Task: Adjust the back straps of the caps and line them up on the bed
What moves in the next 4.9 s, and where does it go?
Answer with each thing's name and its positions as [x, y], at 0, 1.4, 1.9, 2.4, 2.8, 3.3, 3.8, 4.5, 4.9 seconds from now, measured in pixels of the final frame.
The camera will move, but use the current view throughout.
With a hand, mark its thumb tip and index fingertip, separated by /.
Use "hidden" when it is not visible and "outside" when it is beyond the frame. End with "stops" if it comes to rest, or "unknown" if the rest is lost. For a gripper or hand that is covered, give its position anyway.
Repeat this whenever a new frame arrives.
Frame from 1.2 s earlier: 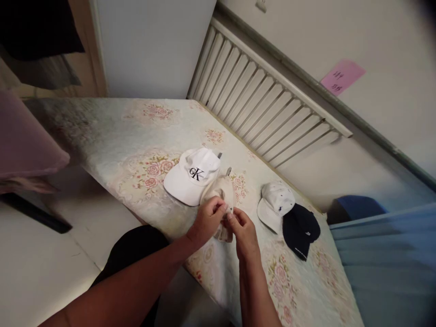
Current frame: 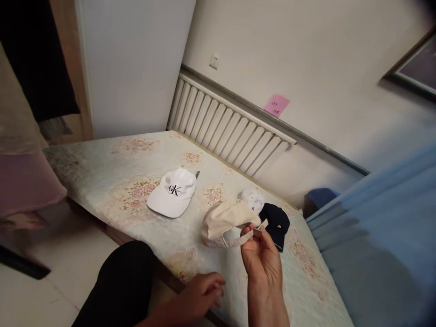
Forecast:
beige baseball cap: [228, 223] [245, 247] [242, 246] stops
left hand: [221, 288]/[226, 281] [257, 285]/[253, 266] [258, 282]/[255, 269] [259, 280]/[255, 268] [260, 282]/[256, 271] [259, 285]/[256, 272] [257, 282]/[252, 271] [255, 279]/[248, 265] [254, 286]/[252, 272]
right hand: [259, 226]/[262, 223] [261, 276]/[256, 263] [261, 275]/[255, 263] [276, 284]/[270, 288] [273, 282]/[268, 290] [265, 278]/[258, 286] [266, 280]/[259, 285] [258, 280]/[245, 262] [257, 272]/[249, 262]

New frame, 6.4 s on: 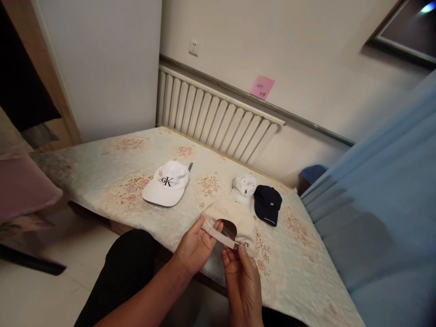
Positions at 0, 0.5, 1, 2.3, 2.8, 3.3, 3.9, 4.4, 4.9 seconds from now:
beige baseball cap: [229, 222] [230, 222] [232, 224] [243, 232] [240, 228] [225, 234] [212, 245] [210, 246] [211, 248]
left hand: [205, 217]/[209, 214] [207, 219]/[213, 215] [208, 220]/[213, 215] [215, 219]/[222, 223] [213, 235]/[214, 242] [220, 240]/[218, 240] [208, 238]/[207, 231] [208, 239]/[205, 247] [207, 241]/[205, 248]
right hand: [240, 241]/[240, 239] [242, 241]/[242, 235] [247, 244]/[248, 238] [268, 234]/[266, 225] [243, 231]/[241, 227] [229, 235]/[225, 229] [210, 239]/[206, 232] [215, 237]/[212, 225] [212, 242]/[210, 228]

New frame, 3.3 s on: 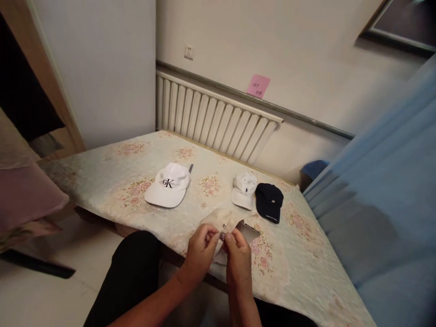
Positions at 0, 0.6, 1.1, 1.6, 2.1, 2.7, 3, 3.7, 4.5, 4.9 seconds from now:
beige baseball cap: [225, 231] [212, 242] [210, 243] stops
left hand: [219, 237]/[218, 236] [208, 236]/[207, 229] [208, 236]/[205, 244] [207, 238]/[205, 246] [206, 239]/[203, 247] [205, 240]/[204, 247] [205, 240]/[203, 247] [205, 239]/[203, 247] [208, 245]/[204, 250] [207, 250]/[203, 249]
right hand: [228, 232]/[224, 226] [210, 237]/[206, 230] [215, 234]/[212, 223] [212, 239]/[210, 226] [208, 250]/[206, 234] [209, 253]/[207, 237] [211, 249]/[211, 233] [211, 248]/[211, 231] [214, 245]/[216, 229] [214, 245]/[217, 228]

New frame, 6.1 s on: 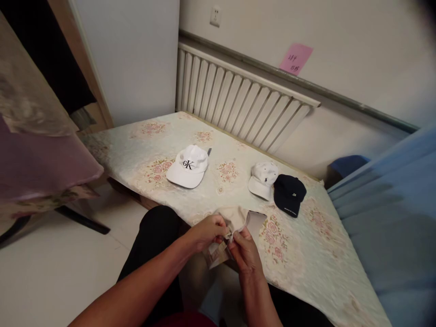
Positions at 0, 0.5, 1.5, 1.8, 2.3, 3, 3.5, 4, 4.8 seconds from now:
right hand: [232, 229]/[234, 213] [233, 230]/[234, 215] [233, 230]/[233, 215] [233, 230]/[234, 214] [233, 230]/[234, 214] [232, 230]/[232, 215] [232, 231]/[235, 218] [230, 227]/[231, 224] [232, 225]/[233, 224]

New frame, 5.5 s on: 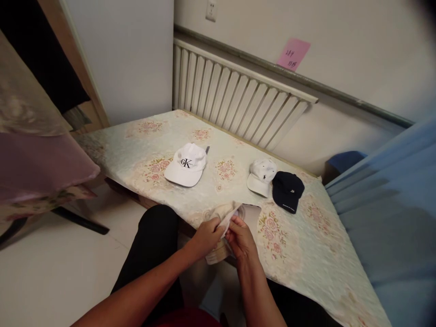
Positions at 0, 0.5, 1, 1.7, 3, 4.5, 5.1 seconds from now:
right hand: [227, 220]/[228, 218] [228, 220]/[228, 215] [230, 219]/[231, 210] [227, 222]/[227, 212] [231, 221]/[230, 208] [228, 223]/[229, 221] [225, 222]/[227, 217]

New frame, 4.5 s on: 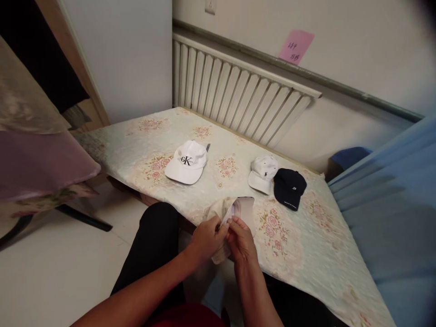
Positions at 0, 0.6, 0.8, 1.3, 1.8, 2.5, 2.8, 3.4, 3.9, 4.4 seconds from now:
beige baseball cap: [228, 222] [226, 222] [226, 222] [226, 222] [226, 222] [226, 223] [225, 225] [222, 226] [222, 228] [232, 230]
left hand: [225, 224]/[219, 233] [226, 226]/[220, 235] [226, 227]/[220, 233] [228, 230]/[220, 232] [226, 236]/[220, 232] [220, 233]/[219, 232] [215, 228]/[214, 232] [204, 228]/[201, 234] [204, 227]/[201, 236] [213, 233]/[217, 250]
right hand: [228, 220]/[230, 219] [226, 220]/[228, 214] [225, 220]/[228, 216] [231, 217]/[229, 224] [223, 224]/[224, 224] [221, 225]/[219, 224] [222, 226]/[220, 223] [225, 223]/[223, 219] [229, 222]/[227, 217] [244, 212]/[245, 208]

